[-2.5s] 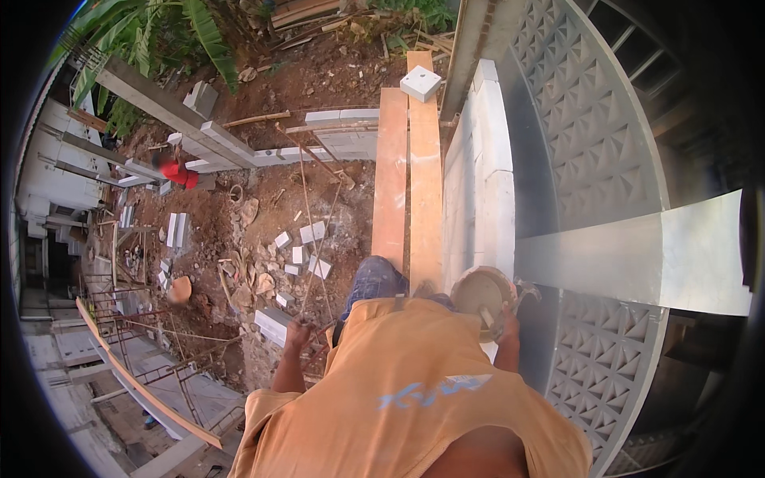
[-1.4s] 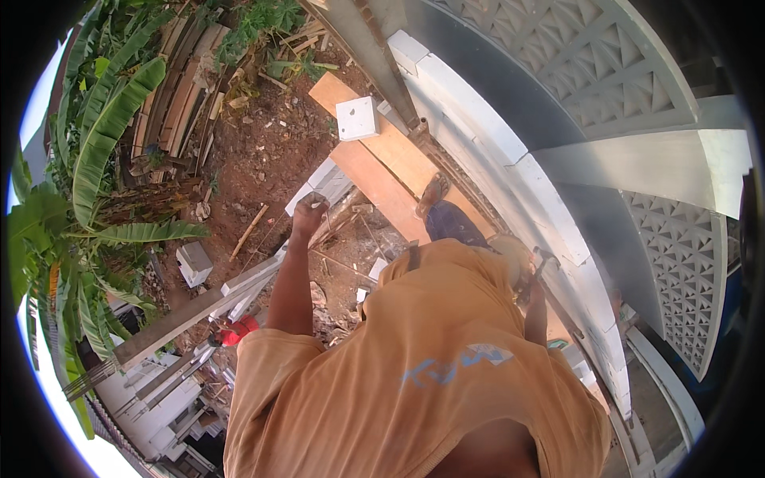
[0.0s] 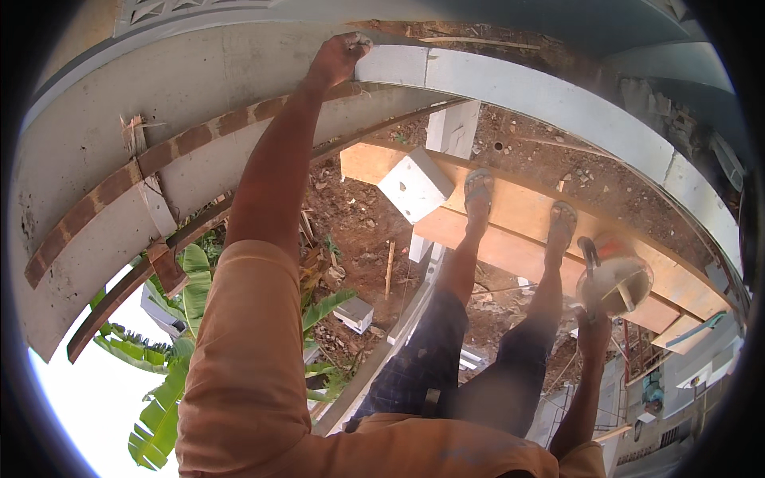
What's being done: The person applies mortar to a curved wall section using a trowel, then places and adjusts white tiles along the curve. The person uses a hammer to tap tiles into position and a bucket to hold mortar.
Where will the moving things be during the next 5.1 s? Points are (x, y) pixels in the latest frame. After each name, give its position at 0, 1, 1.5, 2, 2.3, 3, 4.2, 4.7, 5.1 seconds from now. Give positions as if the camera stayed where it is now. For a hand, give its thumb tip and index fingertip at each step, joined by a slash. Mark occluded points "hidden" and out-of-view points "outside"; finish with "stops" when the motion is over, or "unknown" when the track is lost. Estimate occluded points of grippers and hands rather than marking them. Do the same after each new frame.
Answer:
orange mortar bucket: (614, 277) (604, 258) stops
metal claw hammer: (591, 265) (424, 98) (465, 95) (466, 111) (475, 104) (422, 93) (424, 86) (469, 134) (416, 104)
metal nail: (362, 43) (374, 57) stops
left hand: (367, 49)/(367, 47) (371, 61)/(372, 55) (371, 62)/(371, 56) stops
right hand: (578, 313)/(589, 298) (410, 108)/(400, 118) (429, 104)/(420, 99) (421, 105)/(413, 105) (436, 104)/(421, 102) (408, 111)/(396, 118) (411, 108)/(391, 113) (418, 114)/(399, 112) (387, 113)/(378, 117)

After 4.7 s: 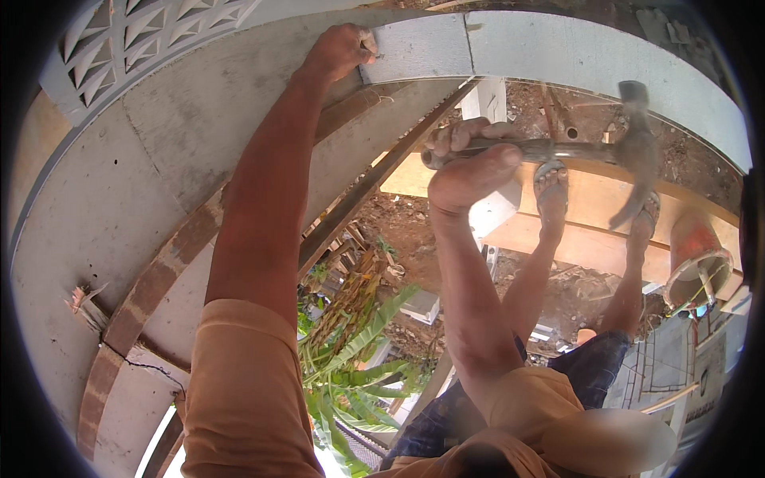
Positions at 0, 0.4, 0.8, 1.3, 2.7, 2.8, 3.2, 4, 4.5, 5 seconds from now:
metal claw hammer: (568, 151) (466, 104) (494, 73) (409, 47) (335, 61) (316, 7) (353, 7) (381, 37) (398, 39) (365, 53)
metal nail: (375, 54) (379, 54) (361, 62) (361, 74) (370, 46) (371, 45) (371, 43) (370, 43) stops
left hand: (368, 61)/(368, 51) (369, 58)/(368, 48) (397, 69)/(388, 57) (544, 173)/(526, 160) (385, 31)/(402, 43) (383, 32)/(400, 46) (386, 33)/(400, 48) (384, 33)/(398, 48) (373, 78)/(396, 69) (370, 69)/(391, 63)
right hand: (486, 129)/(447, 127) (428, 129)/(414, 134) (502, 124)/(514, 126) (443, 65)/(454, 40) (388, 66)/(388, 36) (387, 52)/(394, 27) (401, 40)/(397, 6) (418, 42)/(431, 16) (420, 46)/(426, 16) (428, 68)/(438, 35)

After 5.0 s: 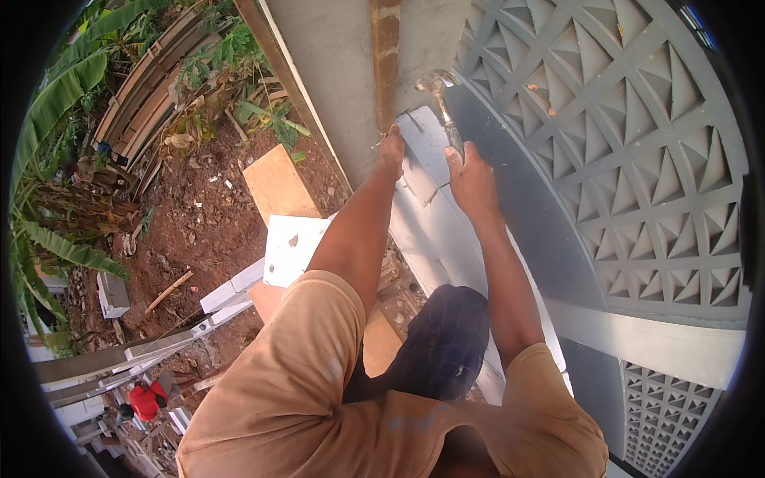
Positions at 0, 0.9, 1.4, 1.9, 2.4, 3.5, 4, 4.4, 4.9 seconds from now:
metal claw hammer: (447, 119) (457, 109) (450, 139) (479, 216) (470, 320) (361, 369) stops
left hand: (398, 125)/(394, 140) (432, 130)/(415, 143) (434, 131)/(418, 143) (423, 125)/(404, 138) (404, 161)/(396, 139) (239, 334)/(230, 313) (252, 353)/(233, 337) (260, 390)/(252, 376) (376, 278)/(369, 269)
right hand: (452, 159)/(466, 161) (459, 140)/(473, 137) (458, 154)/(471, 158) (483, 247)/(484, 251) (469, 350)/(472, 357) (362, 386)/(373, 382) (408, 432)/(414, 437) outside (497, 309)/(498, 301)

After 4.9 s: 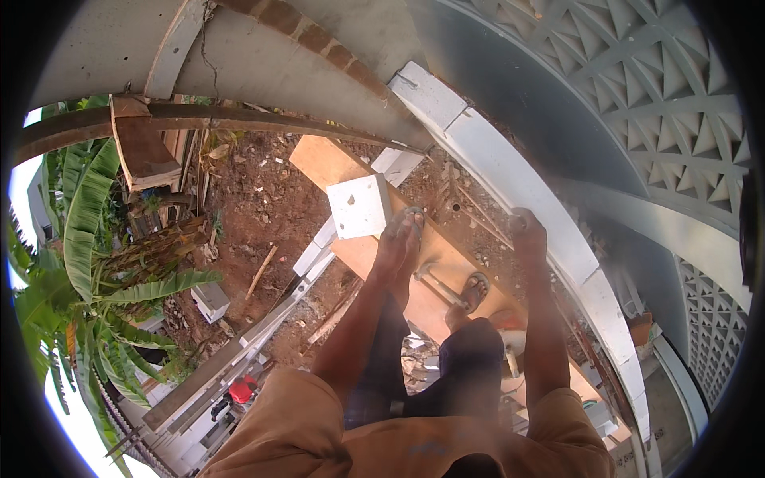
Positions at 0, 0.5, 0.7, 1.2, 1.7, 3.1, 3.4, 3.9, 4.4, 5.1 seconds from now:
thin white guide string: (386, 103) (386, 103) (386, 103) (384, 100) (389, 87) (383, 104) (393, 100) (388, 95) (383, 87) (355, 69)
left hand: (408, 221)/(405, 212) (418, 142)/(408, 136) (425, 136)/(416, 129) (381, 101)/(373, 103) (376, 91)/(376, 94) (377, 94)/(381, 95) (382, 90)/(388, 90) (374, 94)/(378, 91) (363, 85)/(365, 88) (334, 76)/(343, 78)
right hand: (514, 220)/(516, 212) (392, 81)/(391, 78) (394, 78)/(394, 78) (391, 86)/(392, 91) (402, 77)/(397, 78) (391, 95)/(393, 93) (398, 86)/(393, 89) (420, 101)/(419, 94) (397, 69)/(395, 67) (373, 58)/(370, 52)

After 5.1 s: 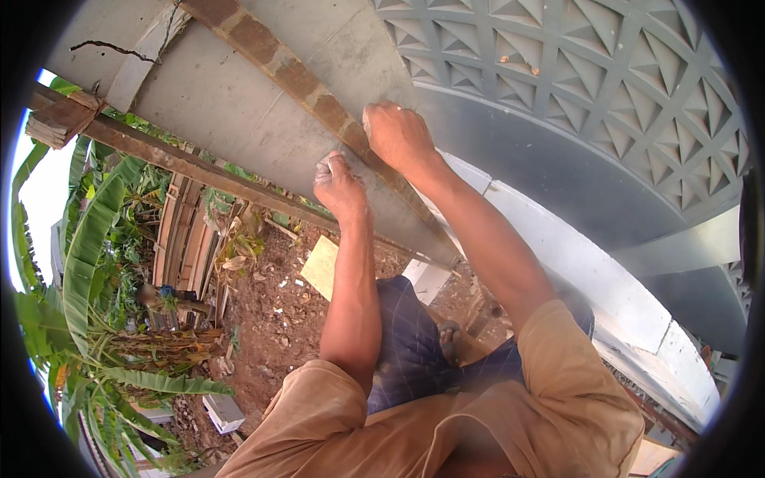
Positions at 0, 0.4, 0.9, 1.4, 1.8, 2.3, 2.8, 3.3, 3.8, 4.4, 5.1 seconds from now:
thin white guide string: (355, 143) (398, 137) (387, 137) (386, 135) (388, 137) (388, 142) (394, 143) (396, 137) (403, 133) (399, 119) (401, 135)
left hand: (333, 154)/(343, 157) (345, 162)/(348, 162) (346, 165)/(344, 153) (345, 166)/(344, 151) (342, 163)/(343, 159) (350, 165)/(357, 169) (364, 155)/(373, 156) (361, 145)/(356, 148) (365, 144)/(357, 147) (370, 142)/(360, 144) (370, 152)/(360, 150)
right hand: (374, 128)/(371, 124) (408, 164)/(413, 151) (382, 141)/(410, 131) (383, 141)/(408, 129) (386, 148)/(396, 126) (381, 135)/(381, 130) (415, 186)/(404, 172) (417, 123)/(413, 123) (377, 87)/(385, 86) (360, 99)/(353, 76) (318, 175)/(310, 164)

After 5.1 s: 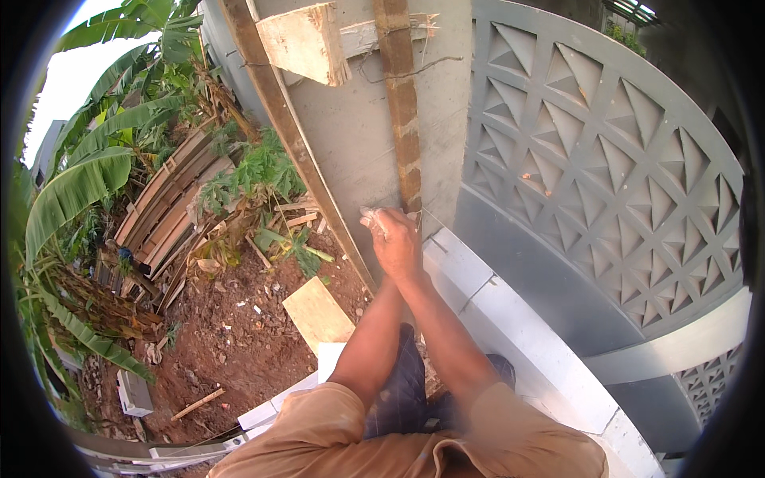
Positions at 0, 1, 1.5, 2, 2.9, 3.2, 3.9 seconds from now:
orange mortar bucket: hidden hidden hidden outside outside outside (559, 461)
thin white guide string: (426, 215) (404, 217) (393, 218) (411, 226) (398, 277) stops
left hand: (409, 223)/(401, 218) (406, 217)/(390, 192) (401, 218)/(385, 195) (395, 213)/(378, 192) (448, 339)/(438, 315) (404, 415)/(395, 393) outside
right hand: (371, 227)/(370, 215) (410, 188)/(414, 171) (406, 189)/(408, 173) (400, 200)/(424, 172) outside outside outside

